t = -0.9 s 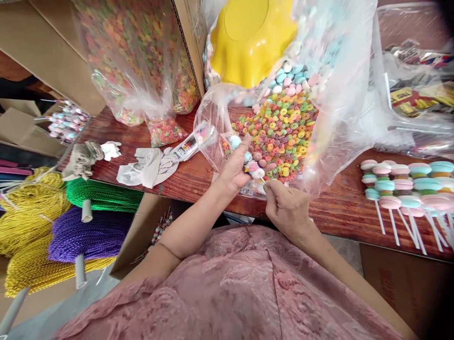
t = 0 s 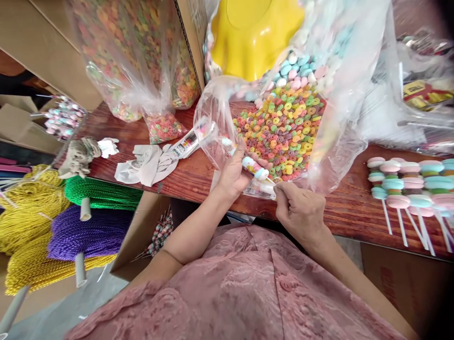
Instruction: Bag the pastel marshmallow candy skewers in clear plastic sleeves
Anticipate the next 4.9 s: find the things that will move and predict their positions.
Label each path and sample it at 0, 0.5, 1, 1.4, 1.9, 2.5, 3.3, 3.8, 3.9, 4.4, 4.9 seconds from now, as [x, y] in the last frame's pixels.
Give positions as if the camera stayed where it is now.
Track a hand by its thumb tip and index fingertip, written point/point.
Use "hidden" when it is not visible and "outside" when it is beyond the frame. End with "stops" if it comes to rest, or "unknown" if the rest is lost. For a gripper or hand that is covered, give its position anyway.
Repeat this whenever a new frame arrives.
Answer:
pastel marshmallow skewer in clear sleeve: [246, 161] [246, 158] [248, 141] [256, 139] [263, 137] [253, 140] [255, 153] [251, 154] [251, 156] [273, 158] [285, 181]
left hand: [243, 133]/[249, 154] [246, 137]/[255, 156] [269, 143]/[276, 158] [289, 157]/[291, 170] [281, 156]/[281, 165] [275, 159]/[274, 163] [279, 165]/[276, 176] [266, 162]/[271, 170] [268, 160]/[274, 172] [278, 177]/[269, 194] [272, 185]/[273, 189]
right hand: [278, 190]/[274, 198] [269, 194]/[265, 200] [271, 170]/[268, 175] [275, 172]/[268, 179] [275, 172]/[267, 173] [274, 160]/[270, 164] [280, 181]/[269, 170] [277, 181]/[265, 168] [273, 184]/[262, 170] [288, 182]/[276, 169] [290, 189]/[284, 186]

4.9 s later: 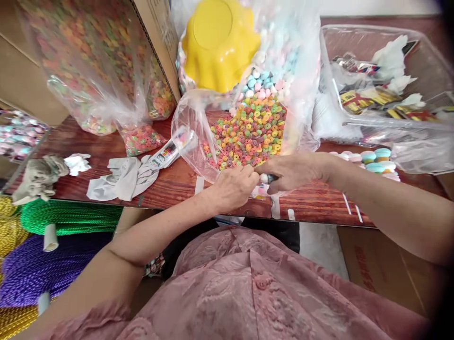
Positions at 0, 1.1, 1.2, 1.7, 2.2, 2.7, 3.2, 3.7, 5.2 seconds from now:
pastel marshmallow skewer in clear sleeve: [262, 179] [316, 141] [318, 133] [320, 130] [322, 126] [307, 127] [304, 126] [281, 143] [250, 167]
left hand: [252, 184]/[253, 188] [298, 160]/[293, 170] [302, 147]/[297, 157] unknown
right hand: [268, 186]/[264, 184] [306, 166]/[303, 145] [281, 172]/[275, 155] [311, 155]/[300, 152] [295, 141]/[290, 138] [296, 149]/[288, 141] [296, 165]/[282, 161] [298, 168]/[291, 160] [358, 110]/[365, 111]

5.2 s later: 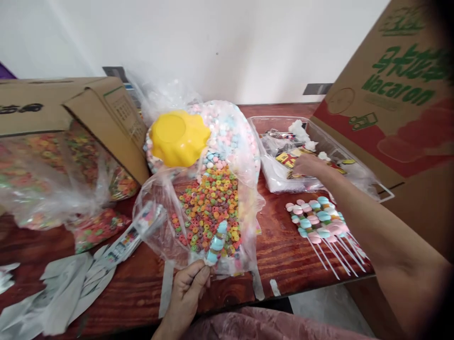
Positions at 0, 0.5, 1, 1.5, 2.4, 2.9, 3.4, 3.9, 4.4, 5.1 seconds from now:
pastel marshmallow skewer in clear sleeve: [217, 244] [211, 237] [224, 244] [225, 245] [234, 248] [231, 249] [226, 250] [227, 250] [239, 254] [238, 249]
packet of gold twist ties: hidden [312, 172] [273, 224] [271, 224] [270, 227] [270, 228] [275, 229] [283, 218] [271, 196] [275, 200]
left hand: [208, 270]/[207, 288] [210, 267]/[211, 273] [224, 275]/[223, 278] [223, 277]/[223, 281] [229, 278]/[231, 287] [222, 279]/[228, 287] [217, 281]/[222, 292] [218, 281]/[224, 291] [230, 284]/[234, 298] [229, 275]/[229, 294]
right hand: [290, 170]/[294, 171] [318, 179]/[321, 183] [288, 233]/[281, 231] [278, 228]/[271, 224] [278, 227]/[273, 218] [272, 230]/[264, 232] [273, 231]/[271, 234] [277, 217]/[278, 219] [274, 196]/[273, 197] [278, 196]/[283, 199]

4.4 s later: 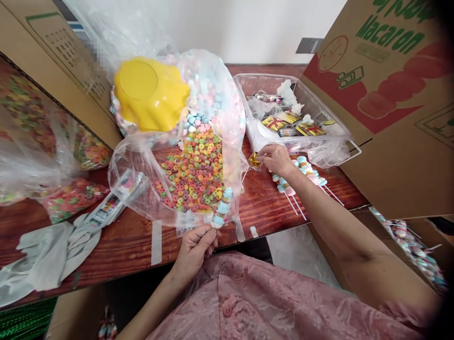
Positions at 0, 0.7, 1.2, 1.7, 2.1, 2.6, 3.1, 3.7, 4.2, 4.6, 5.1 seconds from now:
pastel marshmallow skewer in clear sleeve: [223, 208] [222, 204] [232, 196] [227, 209] [214, 206] [213, 205] [204, 208] [204, 213] [216, 214] [213, 209] [198, 206]
small bunch of loose gold twist ties: hidden hidden [275, 160] [252, 203] [250, 199] [250, 199] [248, 199] [248, 199] [248, 199] [245, 197] [249, 203]
left hand: [215, 230]/[219, 242] [213, 224]/[214, 239] [222, 221]/[222, 234] [218, 231]/[219, 240] [211, 231]/[211, 238] [210, 232]/[211, 237] [203, 237]/[204, 239] [201, 242]/[206, 245] [207, 241]/[210, 251] [205, 237]/[209, 246] [192, 233]/[197, 242]
right hand: [258, 158]/[257, 159] [262, 155]/[266, 159] [270, 168]/[272, 173] [263, 202]/[258, 204] [251, 203]/[248, 207] [258, 201]/[258, 202] [264, 199]/[265, 199] [263, 197]/[265, 198] [264, 199]/[260, 199] [242, 195]/[246, 198] [249, 194]/[249, 196]

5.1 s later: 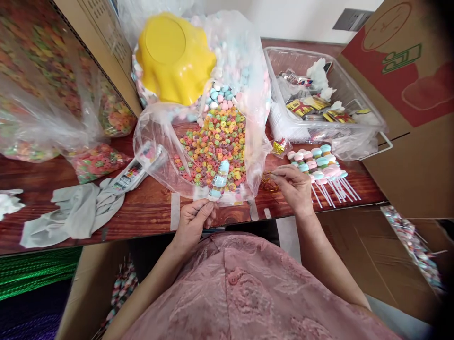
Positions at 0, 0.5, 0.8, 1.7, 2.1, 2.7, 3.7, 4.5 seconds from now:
pastel marshmallow skewer in clear sleeve: [220, 180] [240, 174] [230, 168] [199, 160] [209, 160] [215, 163] [281, 234] [255, 232]
single gold twist tie: [268, 174] [239, 200] [235, 204] [215, 186] [200, 183] [207, 186] [236, 202] [224, 202]
left hand: [213, 203]/[216, 214] [232, 193]/[228, 207] [225, 193]/[229, 199] [200, 182]/[202, 196] [204, 183]/[204, 198] [204, 183]/[205, 197] [242, 210]/[230, 220] [222, 209]/[218, 198]
right hand: [269, 175]/[269, 176] [250, 202]/[247, 204] [241, 206]/[240, 212] [219, 189]/[212, 191] [209, 187]/[196, 182] [215, 188]/[216, 160] [247, 211]/[238, 215] [225, 199]/[232, 203]

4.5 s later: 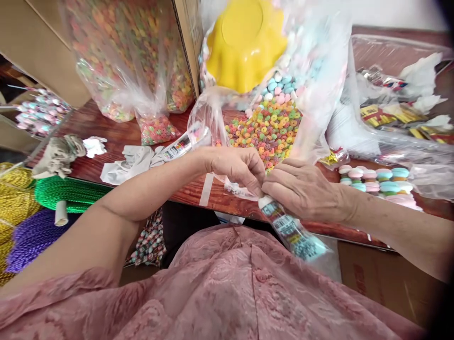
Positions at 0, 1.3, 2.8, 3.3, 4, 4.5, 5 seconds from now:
pastel marshmallow skewer in clear sleeve: [291, 230] [250, 134] hidden hidden hidden hidden hidden
left hand: [261, 196]/[258, 185] [255, 144]/[254, 125] [135, 250]/[136, 248] [215, 182]/[207, 187] [205, 165]/[201, 170] [248, 192]/[249, 190] [253, 190]/[250, 188]
right hand: [266, 188]/[269, 195] [260, 135]/[258, 141] [224, 190]/[229, 186] unknown

